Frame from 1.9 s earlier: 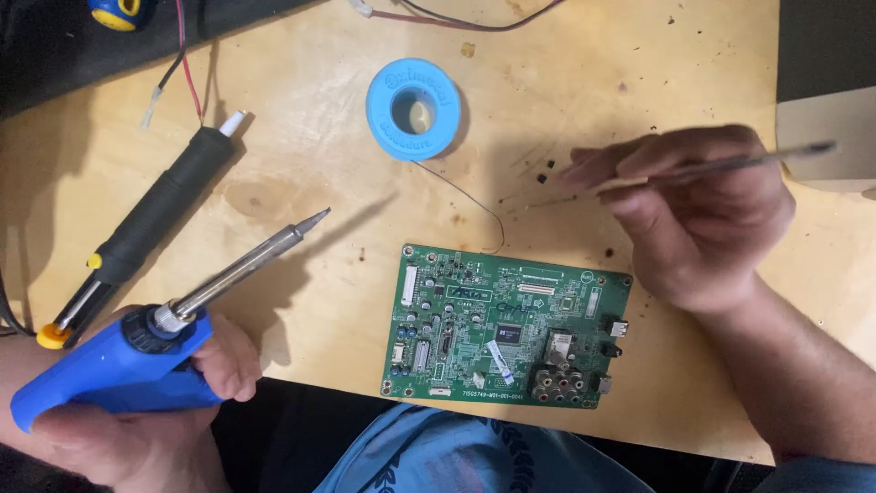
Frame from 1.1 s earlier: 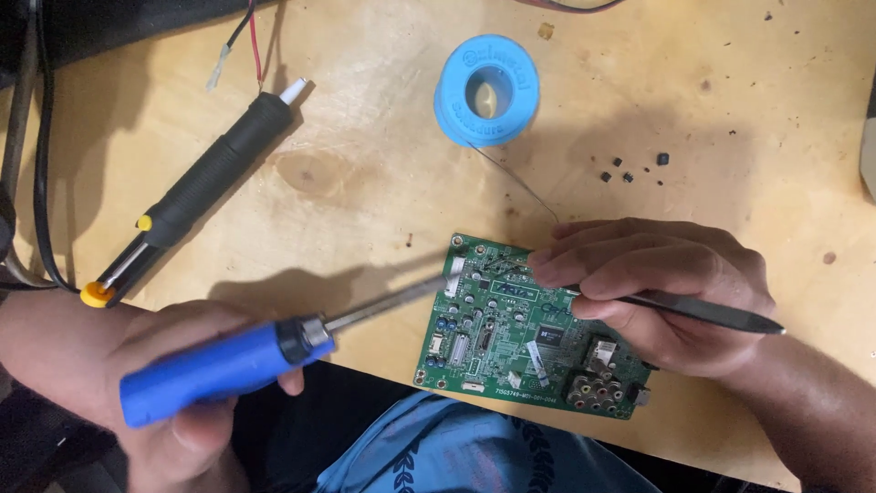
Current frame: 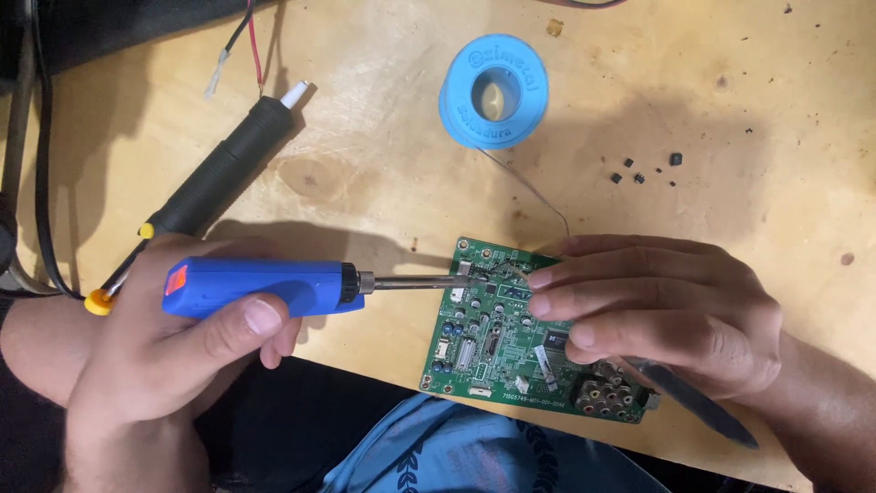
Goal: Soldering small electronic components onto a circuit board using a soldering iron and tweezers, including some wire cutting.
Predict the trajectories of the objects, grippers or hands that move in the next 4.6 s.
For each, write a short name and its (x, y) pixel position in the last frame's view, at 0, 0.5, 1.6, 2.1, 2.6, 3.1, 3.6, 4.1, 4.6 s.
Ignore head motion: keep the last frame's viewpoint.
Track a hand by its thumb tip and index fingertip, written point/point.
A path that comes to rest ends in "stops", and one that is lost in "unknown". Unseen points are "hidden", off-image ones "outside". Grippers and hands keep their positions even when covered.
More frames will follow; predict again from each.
blue soldering iron: (326, 286) (342, 282) (331, 281) (339, 280) (349, 279) (349, 278) (349, 279) (341, 276) (331, 275)
metal tweezers: (626, 359) (625, 357) (631, 330) (624, 320) (623, 321) (635, 328) (634, 319) (645, 321) (735, 280)
left hand: (279, 305)/(283, 349) (305, 301)/(292, 350) (285, 301)/(286, 347) (299, 300)/(287, 354) (315, 301)/(314, 321) (319, 301)/(305, 339) (318, 301)/(303, 340) (300, 294)/(295, 346) (289, 295)/(291, 347)
right hand: (595, 361)/(577, 336) (587, 355)/(576, 329) (571, 349)/(584, 306) (574, 338)/(582, 295) (562, 340)/(580, 295) (565, 346)/(587, 299) (563, 331)/(601, 290) (566, 332)/(607, 288) (690, 223)/(654, 237)

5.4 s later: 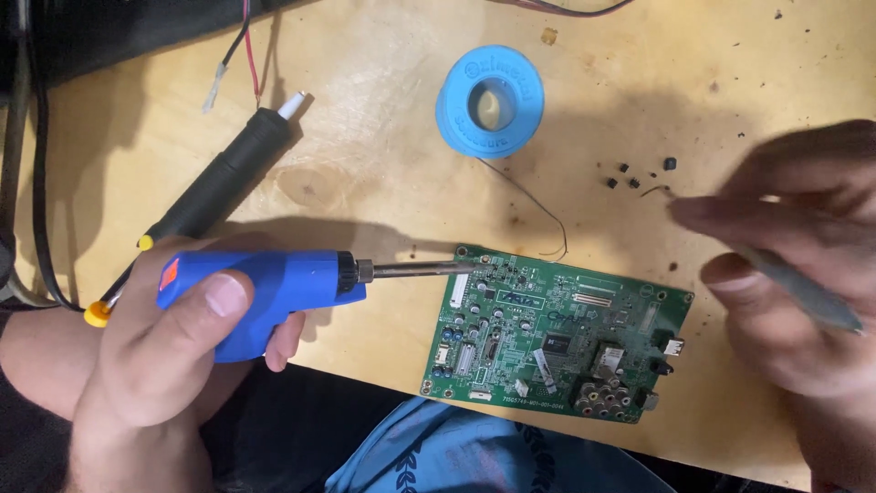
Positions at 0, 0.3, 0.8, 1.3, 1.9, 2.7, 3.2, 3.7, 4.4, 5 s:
blue soldering iron: (324, 277) (311, 279) (317, 282) (329, 287) (327, 288) (326, 288) (326, 287) (339, 291) (349, 289) (208, 381)
metal tweezers: (753, 253) (745, 218) (728, 296) (645, 338) (634, 343) stops
left hand: (242, 280)/(292, 333) (218, 287)/(271, 357) (228, 294)/(279, 359) (255, 301)/(284, 355) (254, 304)/(284, 359) (254, 304)/(285, 357) (257, 302)/(284, 359) (279, 305)/(302, 342) (299, 304)/(320, 312) (102, 469)/(216, 416)
right hand: (709, 275)/(666, 215) (698, 200)/(707, 227) (655, 275)/(644, 286) (555, 343)/(573, 315) (548, 326)/(570, 317) (548, 323)/(566, 316) (548, 322)/(563, 317) (547, 317)/(558, 312) (542, 315)/(554, 309) (540, 318)/(553, 317)

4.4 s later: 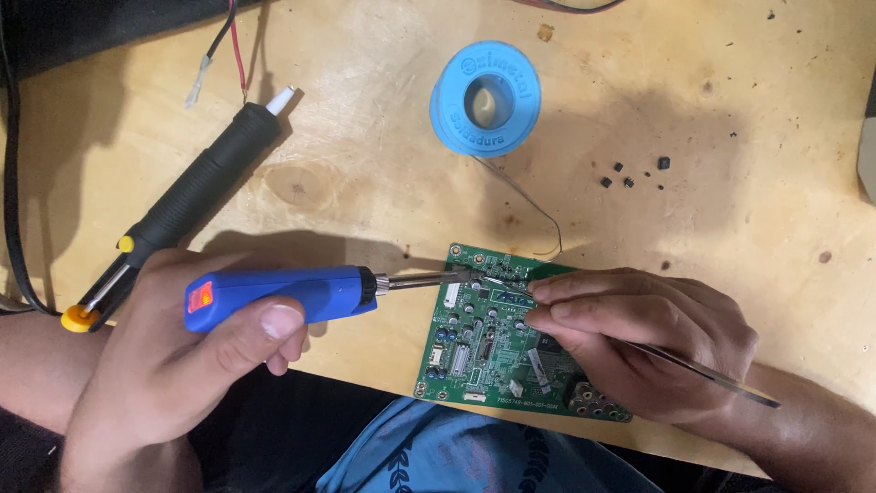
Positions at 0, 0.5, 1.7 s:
blue soldering iron: (345, 290) (198, 386) (221, 413)
left hand: (295, 306)/(315, 314) (86, 482)/(206, 422) (139, 488)/(251, 434)

